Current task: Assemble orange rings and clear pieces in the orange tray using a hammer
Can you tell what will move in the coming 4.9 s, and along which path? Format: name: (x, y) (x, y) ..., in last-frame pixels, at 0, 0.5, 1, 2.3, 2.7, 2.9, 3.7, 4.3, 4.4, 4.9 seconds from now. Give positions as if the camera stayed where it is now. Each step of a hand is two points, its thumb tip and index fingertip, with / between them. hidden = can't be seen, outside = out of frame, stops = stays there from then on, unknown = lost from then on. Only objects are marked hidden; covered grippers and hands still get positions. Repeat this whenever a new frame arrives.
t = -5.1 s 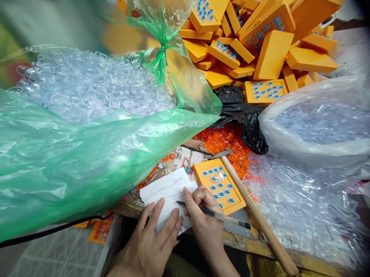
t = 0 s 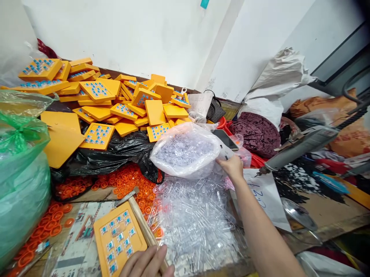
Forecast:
wooden-handled hammer: (143, 227) (143, 227) (143, 227) (136, 240) (146, 234) (138, 239) (149, 237) (135, 250) (132, 251) (146, 245)
orange tray with blue squares: (120, 242) (120, 242) (120, 242) (110, 254) (113, 254) stops
right hand: (218, 155)/(222, 154) (233, 174)/(237, 170) (248, 190)/(248, 186) (121, 252)/(132, 241) (128, 252)/(142, 234) (127, 257)/(140, 239) (127, 264)/(146, 235) outside/(133, 252) outside/(131, 250) (143, 273)/(142, 243)

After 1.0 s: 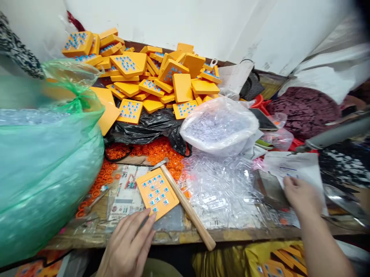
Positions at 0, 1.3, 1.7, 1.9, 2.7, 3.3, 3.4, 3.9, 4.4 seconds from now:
wooden-handled hammer: (183, 200) (168, 195) (176, 193) (169, 195) (179, 196) (169, 202) (167, 202) (178, 200) (183, 205)
orange tray with blue squares: (157, 193) (152, 202) stops
left hand: (145, 230)/(153, 217) (151, 195)/(156, 194) (148, 172)/(150, 167) (147, 172)/(150, 166) (138, 173)/(142, 175) (142, 188)/(147, 170) (142, 188)/(146, 169) (139, 170)/(142, 162) (131, 179)/(136, 180)
right hand: (285, 170)/(285, 167) (161, 202)/(167, 197) (165, 204)/(174, 195) (164, 207)/(172, 197) (165, 211)/(176, 196) (175, 223)/(171, 203) (176, 223)/(170, 201) (179, 219)/(177, 199) (183, 224)/(184, 206)

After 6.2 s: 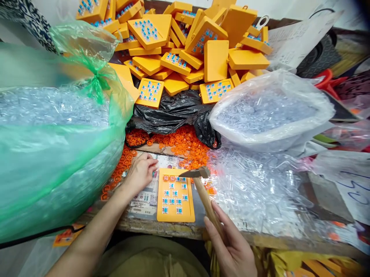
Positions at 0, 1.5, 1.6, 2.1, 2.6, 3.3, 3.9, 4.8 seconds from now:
wooden-handled hammer: (208, 205) (220, 207) (219, 208) (209, 204) (224, 204) (226, 219) (209, 211) (215, 214)
left hand: (154, 166)/(158, 165) (188, 183)/(191, 182) (189, 183)/(192, 183) (187, 181)/(189, 179) (184, 163)/(189, 165) (170, 181)/(173, 172) (185, 188)/(190, 176) (150, 170)/(154, 171)
right hand: (209, 224)/(212, 205) (218, 224)/(221, 206) (218, 225)/(221, 207) (217, 226)/(213, 205) (221, 220)/(224, 204) (221, 235)/(222, 220) (217, 234)/(212, 210) (214, 233)/(220, 211)

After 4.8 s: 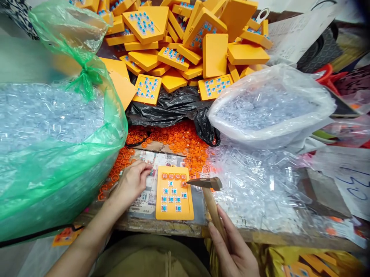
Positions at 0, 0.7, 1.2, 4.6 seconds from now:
wooden-handled hammer: (213, 212) (201, 215) (218, 208) hidden
left hand: (148, 169)/(152, 170) (173, 193)/(174, 175) (176, 152)/(180, 152) (166, 183)/(165, 167)
right hand: (213, 230)/(218, 208) (208, 240)/(203, 214) (212, 222)/(218, 203) unknown

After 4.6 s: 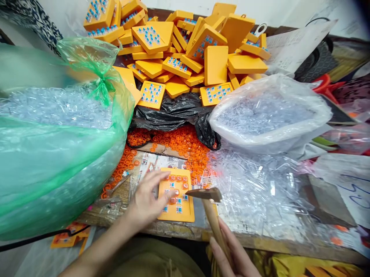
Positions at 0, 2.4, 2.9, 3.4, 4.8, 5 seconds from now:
wooden-handled hammer: hidden hidden (224, 220) (223, 216) hidden (209, 223)
left hand: (168, 184)/(167, 169) (175, 201)/(180, 177) (170, 166)/(173, 161) (184, 150)/(183, 145) (161, 210)/(165, 189) (162, 210)/(160, 187)

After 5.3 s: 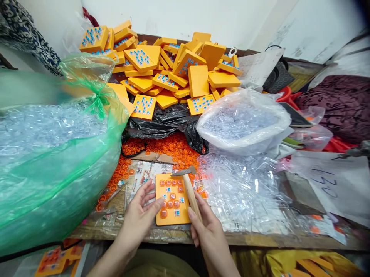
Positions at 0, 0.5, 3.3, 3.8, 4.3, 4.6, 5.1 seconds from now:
wooden-handled hammer: (193, 202) (190, 198) (179, 215) (177, 214) (180, 213) (180, 213) (185, 196)
orange tray with blue squares: (173, 199) (165, 205) (162, 200) stops
orange ring: (163, 183) (155, 187) (152, 184) stops
orange ring: (169, 183) (161, 186) (158, 184) stops
orange ring: (174, 183) (166, 185) stops
orange ring: (179, 182) (171, 185) stops
orange ring: (180, 189) (172, 192) hidden hidden hidden hidden (173, 190)
orange ring: (173, 196) (166, 201) hidden hidden hidden hidden (165, 197)
orange ring: (170, 205) (165, 210) (160, 206) stops
orange ring: (177, 205) (171, 208) (165, 206) (165, 206) (165, 206) (165, 206) (169, 205)
orange ring: (164, 213) (160, 222) (153, 215) stops
left hand: (162, 196)/(152, 182) (157, 198)/(146, 180) (147, 197)/(153, 199) (150, 198)/(158, 196) (152, 197)/(161, 197) (152, 197)/(160, 197) (151, 194)/(148, 180)
right hand: (190, 206)/(194, 192) (185, 205)/(191, 190) (188, 233)/(181, 209) (185, 232)/(180, 208) (190, 234)/(184, 209) (192, 234)/(184, 211) (181, 201)/(187, 188)

